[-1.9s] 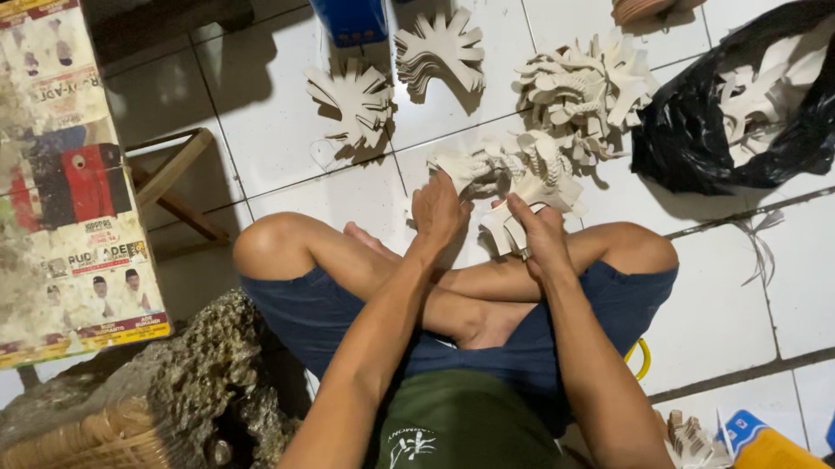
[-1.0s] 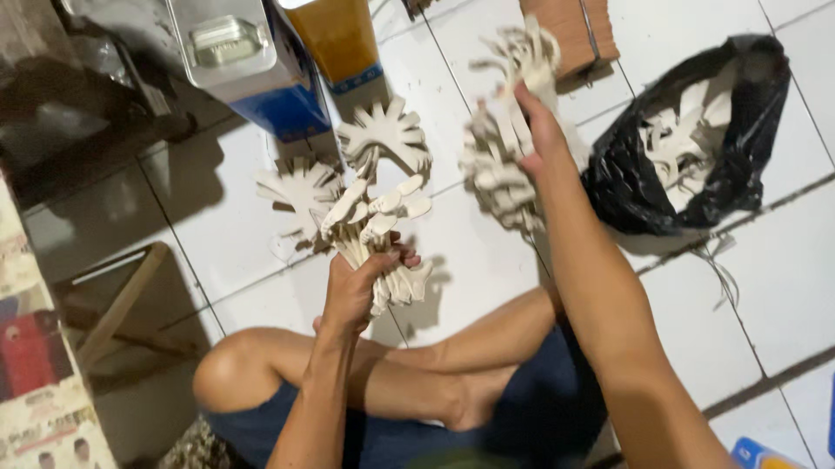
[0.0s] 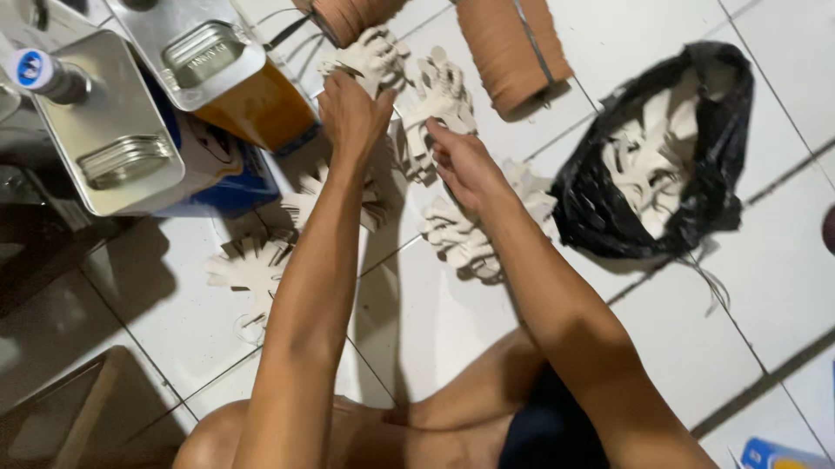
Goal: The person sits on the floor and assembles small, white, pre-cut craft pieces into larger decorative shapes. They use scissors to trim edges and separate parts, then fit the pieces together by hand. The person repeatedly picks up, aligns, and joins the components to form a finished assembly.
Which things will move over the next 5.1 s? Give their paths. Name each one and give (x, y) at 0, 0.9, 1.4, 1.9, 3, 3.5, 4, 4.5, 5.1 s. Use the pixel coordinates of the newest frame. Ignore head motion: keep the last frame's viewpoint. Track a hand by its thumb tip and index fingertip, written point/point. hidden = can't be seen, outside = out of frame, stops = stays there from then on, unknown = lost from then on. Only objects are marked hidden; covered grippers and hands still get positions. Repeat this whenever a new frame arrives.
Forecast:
small stack of white cut pieces: (365, 63) (356, 168) hidden hidden hidden hidden hidden hidden hidden
stack of white cut pieces: (434, 107) (408, 207) stops
large bundle of white cut pieces: (480, 232) (417, 346) (389, 368) (385, 373) (387, 372) (389, 375) (387, 371) stops
scissors with red and yellow handles: (633, 462) (633, 462) (614, 442) (594, 420) (429, 414) (430, 412) (454, 411) (655, 414) (684, 437)
left hand: (402, 81)/(349, 59) (409, 344)/(375, 325) (381, 356)/(376, 337) (376, 352)/(370, 343) (371, 352)/(367, 351) (376, 358)/(375, 353) (371, 354)/(371, 351) (367, 348)/(365, 346) (367, 347)/(365, 345)
right hand: (425, 109)/(426, 123) (648, 361)/(654, 354) (627, 430)/(626, 416) (575, 420)/(567, 415) (439, 406)/(413, 436) (438, 406)/(415, 429) (457, 410)/(442, 421) (656, 397)/(642, 414) (680, 418)/(665, 424)

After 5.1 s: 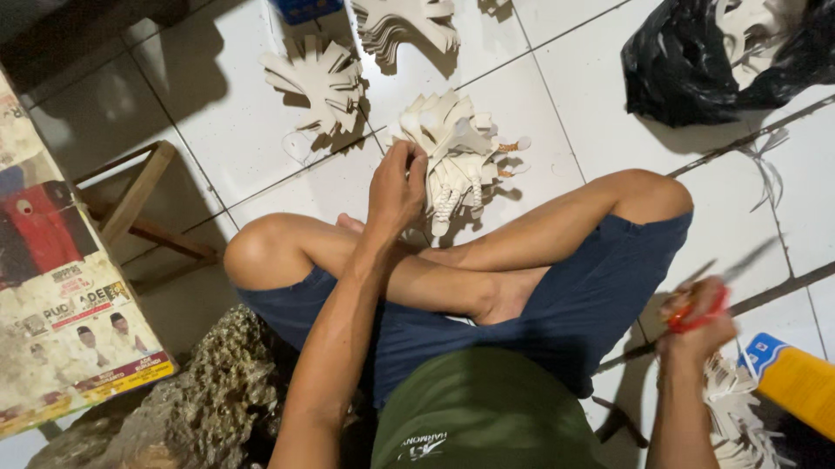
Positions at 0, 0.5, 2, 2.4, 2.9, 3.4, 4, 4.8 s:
large bundle of white cut pieces: (450, 151) (454, 151) (451, 152) (431, 156) (423, 152) (433, 147) (451, 157) (439, 166)
scissors with red and yellow handles: (707, 297) (477, 235) (657, 299) stops
single white Y-shaped strap piece: hidden (455, 141) (440, 141) (376, 129) (354, 161) stops
left hand: (421, 157)/(418, 157) (426, 156)/(424, 156) (423, 165)/(413, 158) (397, 153)/(388, 149) (377, 142)/(347, 128) (433, 144)/(408, 143) (446, 151)/(402, 145) (432, 147)/(421, 149)
right hand: (710, 276)/(691, 285) (482, 221)/(459, 255) (688, 248)/(694, 241) (450, 170)/(455, 152) (434, 159)/(446, 130) (444, 156)/(446, 135) (504, 133)/(505, 124) (432, 167)/(450, 138)

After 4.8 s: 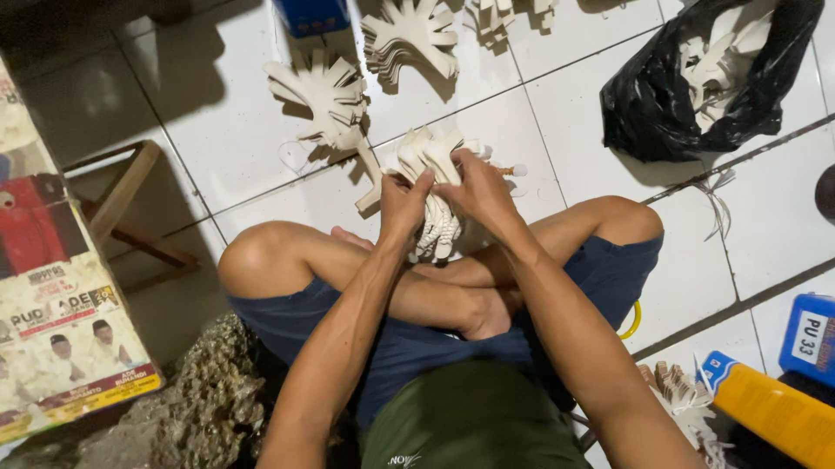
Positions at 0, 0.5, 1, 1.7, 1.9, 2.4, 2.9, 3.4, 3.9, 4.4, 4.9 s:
stack of white braided strap pieces: hidden (480, 143) (462, 161) (476, 163) (490, 163) (546, 173) (522, 173) (449, 171) (461, 170) (463, 174) (466, 176)
left hand: (431, 166)/(417, 168) (439, 170)/(414, 167) (426, 175)/(417, 166) (438, 182)/(417, 171) (441, 184)/(416, 170) (448, 192)/(401, 173) (439, 185)/(417, 177) (421, 177)/(420, 173) stops
right hand: (430, 185)/(448, 159) (469, 149)/(474, 147) (453, 174)/(461, 160) (471, 176)/(480, 165) (479, 169)/(484, 157) (544, 171)/(540, 162) (507, 157)/(506, 166) (434, 189)/(448, 164) (448, 185)/(467, 173) (454, 189)/(456, 183) (452, 189)/(453, 181)

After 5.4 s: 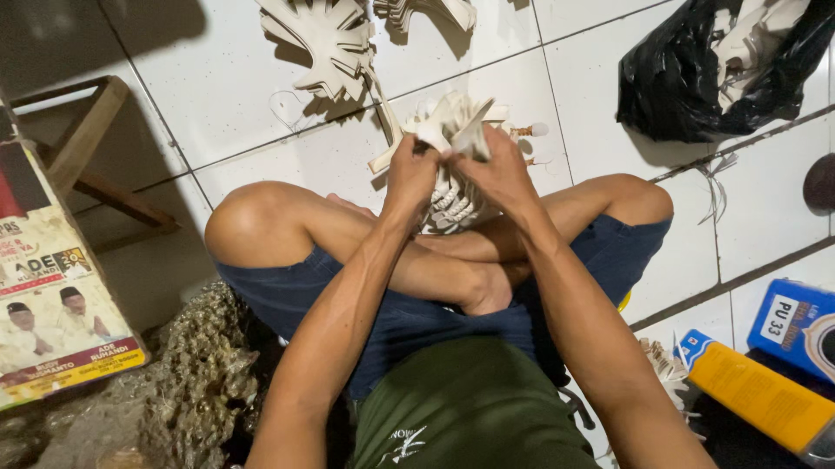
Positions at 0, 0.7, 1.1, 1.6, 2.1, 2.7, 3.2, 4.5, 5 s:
large bundle of white cut pieces: (444, 167) (445, 173) (444, 174) (470, 149) stops
stack of white braided strap pieces: (467, 143) (457, 144) (459, 143) (553, 170) (748, 205) (623, 256) (606, 250) (587, 250) (582, 260)
left hand: (437, 151)/(436, 140) (437, 145)/(442, 143) (434, 144)/(437, 141) (463, 164)/(458, 137) (477, 193)/(487, 147) (629, 294)/(635, 257) (617, 313)/(640, 236) (594, 266)/(599, 234) (581, 267)/(590, 252)
right hand: (454, 154)/(464, 139) (450, 160)/(460, 147) (457, 158)/(467, 138) (533, 170)/(537, 155) (731, 214)/(725, 181) (603, 257)/(608, 209) (621, 256)/(623, 199) (604, 244)/(648, 217) (600, 247)/(635, 210)

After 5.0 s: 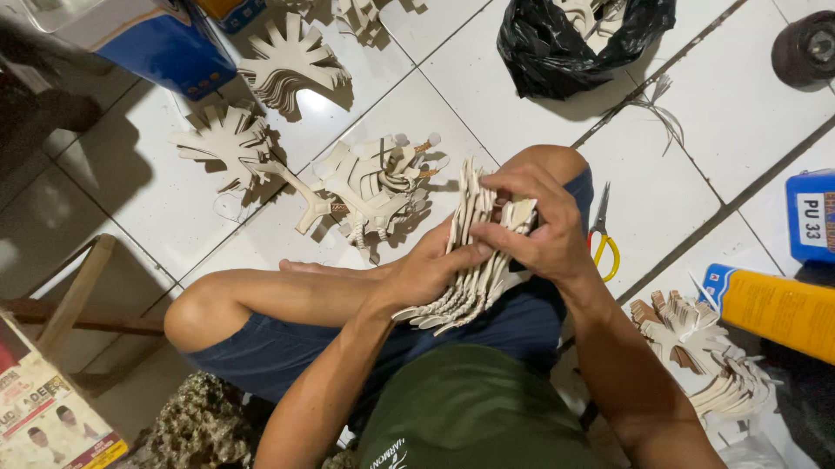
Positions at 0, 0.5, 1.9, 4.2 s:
stack of white braided strap pieces: (478, 245) (482, 243) (452, 84) outside
left hand: (485, 251)/(497, 232) (500, 258)/(504, 199) (310, 194)/(315, 182) (447, 98)/(458, 101)
right hand: (480, 228)/(490, 184) (486, 224)/(486, 172) (439, 85)/(451, 50) outside

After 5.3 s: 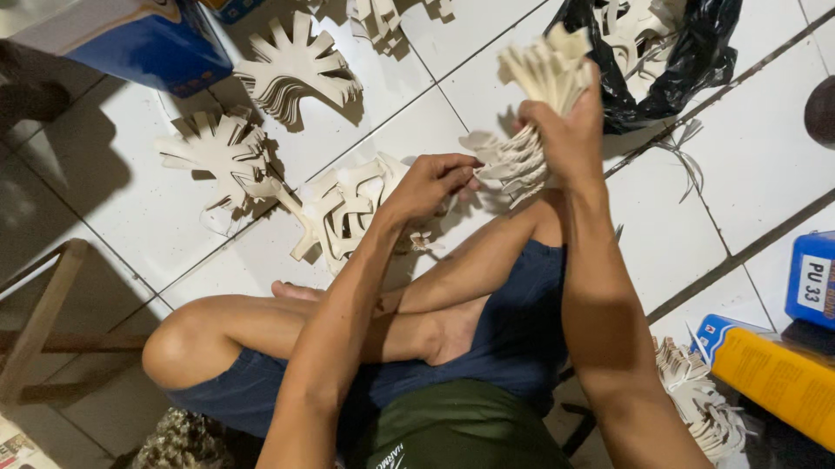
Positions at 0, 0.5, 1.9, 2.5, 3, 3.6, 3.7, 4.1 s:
large bundle of white cut pieces: (363, 208) (363, 208) (370, 206) (385, 202) (397, 197) (384, 217) (409, 195) (409, 195)
stack of white braided strap pieces: (538, 111) (486, 64) (476, 87) stops
single white Y-shaped strap piece: (303, 224) (303, 224) (303, 224) (303, 224) (303, 224) (303, 224) (303, 224) (292, 209)
small bunch of white strap pieces: hidden hidden hidden (337, 209) (354, 208) (307, 244) (295, 261) (298, 266)
left hand: (471, 173)/(482, 157) (461, 213)/(466, 191) (349, 215)/(334, 205) (351, 217)/(341, 211) (373, 225)/(351, 204) (327, 248)/(325, 236) (315, 257)/(318, 256) (307, 260)/(308, 261)
right hand: (528, 108)/(553, 64) (469, 72)/(475, 0) (394, 232)/(407, 217) (402, 221)/(409, 216) (402, 227)/(406, 217) (348, 217)/(350, 201) (309, 211)/(321, 199) (305, 237)/(335, 220)

